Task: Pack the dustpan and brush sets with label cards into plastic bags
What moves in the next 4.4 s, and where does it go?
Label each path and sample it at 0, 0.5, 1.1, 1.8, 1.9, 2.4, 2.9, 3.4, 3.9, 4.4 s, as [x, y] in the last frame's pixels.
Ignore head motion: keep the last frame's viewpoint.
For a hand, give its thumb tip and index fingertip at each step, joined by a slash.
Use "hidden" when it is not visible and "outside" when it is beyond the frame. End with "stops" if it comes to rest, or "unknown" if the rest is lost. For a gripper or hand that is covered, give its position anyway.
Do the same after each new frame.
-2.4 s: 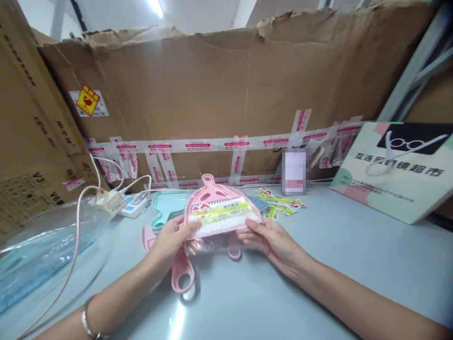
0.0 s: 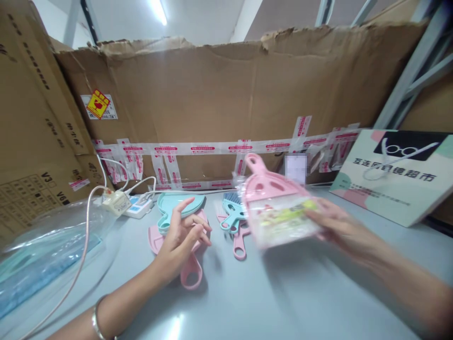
bagged pink dustpan and brush set: [277, 206] [317, 214] [367, 223] stops
teal dustpan: [177, 202] [177, 202] [182, 205] [236, 241] [238, 245] [228, 225] [218, 221] [222, 226] [220, 221] [241, 248]
teal hand brush: [234, 205] [234, 205] [234, 205] hidden hidden hidden hidden [291, 167] [238, 228] [243, 238]
left hand: [200, 223]/[196, 201] [193, 215]/[196, 202] [174, 214]/[179, 216] [193, 226]/[201, 231] [195, 225]/[205, 229] [206, 218]/[202, 202] [196, 208]/[195, 201] [197, 210]/[199, 201] [214, 220]/[212, 205] [227, 236]/[225, 216]

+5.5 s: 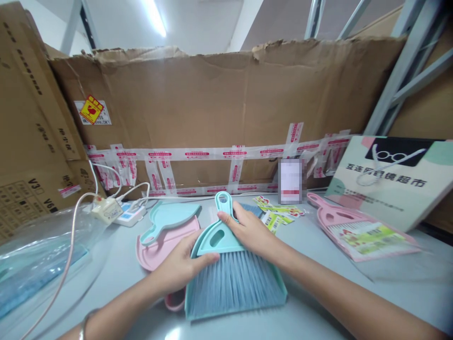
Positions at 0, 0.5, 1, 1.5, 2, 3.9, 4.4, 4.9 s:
teal dustpan: [230, 266] [230, 266] [225, 262] [222, 257] [219, 244] [229, 219] [228, 226] [230, 227]
teal hand brush: [230, 257] [230, 257] [225, 251] [222, 246] [217, 236] [224, 209] [223, 215] [225, 216]
green and yellow label card: [270, 221] [270, 221] [268, 227] [266, 230] [281, 193] [234, 225] [234, 232] [236, 230]
clear plastic bag: hidden hidden hidden hidden hidden [40, 262] [39, 237] [92, 209]
left hand: [220, 254]/[222, 232] [219, 252]/[220, 231] [214, 247]/[212, 226] [210, 244]/[206, 222] [205, 232]/[202, 217] [56, 199]/[48, 217] [70, 224]/[63, 236] unknown
right hand: [219, 212]/[226, 219] [224, 213]/[227, 219] [233, 231]/[230, 221] [268, 220]/[274, 213] [287, 186]/[294, 184] [234, 220]/[232, 220] [232, 223]/[231, 223] [235, 222]/[233, 219]

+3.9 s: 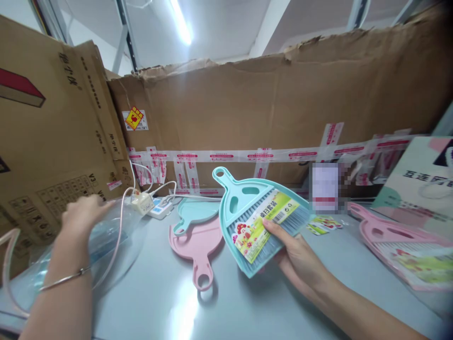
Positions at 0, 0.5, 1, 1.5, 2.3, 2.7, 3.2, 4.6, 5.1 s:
teal dustpan: [256, 219] [256, 225] [258, 226] [271, 216] [254, 232] [262, 222] [251, 229] [246, 223] [242, 215]
teal hand brush: [251, 209] [250, 214] [252, 215] [263, 209] [248, 221] [256, 211] [246, 218] [244, 216] [240, 208]
green and yellow label card: [263, 225] [263, 231] [265, 230] [288, 218] [256, 234] [266, 226] [254, 233] [244, 219] [241, 209]
clear plastic bag: [103, 236] [99, 217] [137, 199] [182, 177] [218, 193] [230, 186] [230, 191] [241, 213] [240, 210]
left hand: [113, 189]/[107, 202] [118, 210]/[113, 219] unknown
right hand: [263, 220]/[259, 220] [260, 223]/[258, 223] [263, 222]/[260, 220] [280, 209]/[271, 202] [257, 228]/[252, 220] [265, 224]/[261, 218] [261, 228]/[256, 223] [273, 219]/[258, 214] [274, 213]/[266, 212]

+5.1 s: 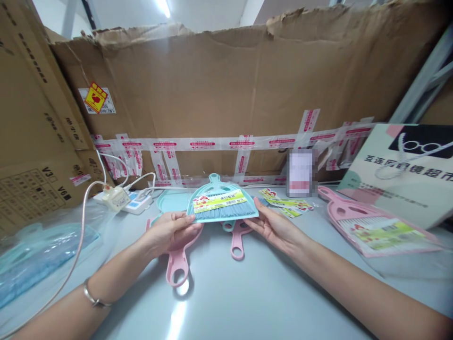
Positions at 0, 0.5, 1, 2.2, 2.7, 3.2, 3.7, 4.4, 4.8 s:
teal dustpan: [222, 206] [226, 211] [223, 213] [213, 197] [217, 198] [215, 198] [213, 197] [219, 209] [222, 206]
teal hand brush: [220, 198] [225, 203] [223, 205] [212, 191] [216, 191] [213, 191] [211, 191] [219, 201] [221, 198]
green and yellow label card: [219, 200] [224, 207] [221, 209] [213, 200] [225, 200] [219, 201] [218, 205] [223, 221] [226, 221]
clear plastic bag: [219, 201] [224, 206] [223, 208] [216, 199] [220, 205] [222, 200] [218, 199] [221, 212] [224, 209]
left hand: [195, 217]/[198, 220] [198, 218]/[196, 222] [197, 217]/[196, 215] [200, 220]/[198, 234] [198, 239]/[186, 183] [191, 208]/[195, 208] [188, 210]/[186, 219] [207, 221]/[196, 201] [205, 220]/[202, 206]
right hand: [253, 201]/[245, 201] [252, 204]/[246, 204] [247, 206]/[258, 212] [241, 214]/[242, 192] [244, 212]/[248, 208] [244, 224]/[244, 186] [246, 209]/[240, 201] [239, 213]/[239, 203] [243, 207]/[240, 198]

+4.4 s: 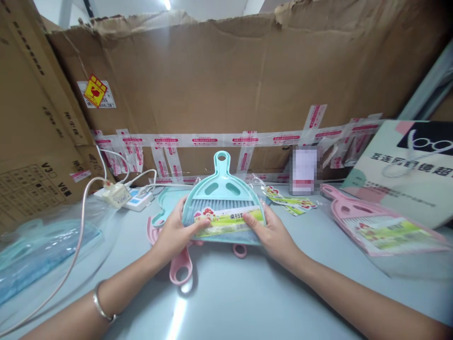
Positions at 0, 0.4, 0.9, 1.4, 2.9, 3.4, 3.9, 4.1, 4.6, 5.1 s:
teal dustpan: [222, 206] [225, 203] [316, 196] [380, 216] [402, 222] stops
teal hand brush: [222, 198] [224, 195] [307, 188] [372, 208] [389, 212] stops
green and yellow label card: [226, 219] [230, 218] [331, 207] [402, 221] [416, 228] stops
clear plastic bag: [224, 210] [228, 207] [325, 197] [394, 226] [423, 238] stops
teal dustpan: [170, 201] [170, 201] [170, 201] [170, 201] [226, 260] [236, 234] [226, 234] [227, 234] [211, 228] [231, 242]
teal hand brush: [246, 202] [246, 202] [246, 202] [246, 202] [246, 202] [246, 202] [246, 202] [259, 199] [258, 234] [239, 238]
left hand: [210, 219]/[198, 198] [209, 218]/[205, 204] [187, 197]/[191, 201] [186, 195]/[188, 200] [194, 223]/[204, 223] [210, 222]/[213, 209] [205, 222]/[209, 212] [203, 221]/[208, 212] [202, 211]/[211, 209] [224, 236]/[223, 215]
right hand: [244, 211]/[243, 201] [248, 205]/[244, 196] [338, 175]/[327, 173] [402, 197]/[416, 201] [254, 225]/[246, 221] [261, 209]/[259, 212] [258, 217]/[252, 215] [275, 200]/[270, 199] [267, 202]/[260, 202] [250, 210]/[247, 208]

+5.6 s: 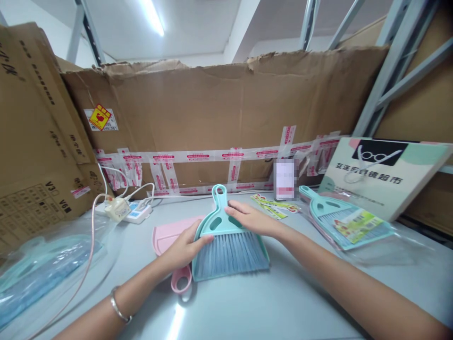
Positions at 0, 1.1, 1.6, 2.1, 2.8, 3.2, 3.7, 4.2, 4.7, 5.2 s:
teal dustpan: [228, 243] [227, 244] [227, 244] [221, 233] [211, 221] [211, 221] [216, 221] [223, 219] [231, 208] [262, 191]
teal hand brush: [226, 235] [228, 234] [230, 233] [220, 223] [208, 211] [208, 211] [210, 210] [215, 209] [222, 200] [252, 181]
green and yellow label card: [283, 206] [271, 207] [293, 228] [279, 207] [219, 224] [222, 222] [227, 222] [232, 222] [241, 211] [275, 195]
clear plastic bag: hidden hidden hidden hidden hidden hidden hidden [75, 249] [87, 176] [182, 222]
left hand: [213, 235]/[216, 218] [211, 235]/[214, 219] [213, 234]/[216, 220] [206, 226]/[206, 216] [200, 219]/[195, 209] [208, 225]/[195, 209] [209, 228]/[200, 210] unknown
right hand: [226, 208]/[227, 214] [272, 216]/[264, 209] [269, 216]/[268, 206] [269, 191]/[265, 192] [228, 215]/[232, 217] [229, 214]/[237, 218] [224, 221]/[223, 221] [229, 219]/[227, 218] [237, 210]/[236, 203] [264, 196]/[267, 183]

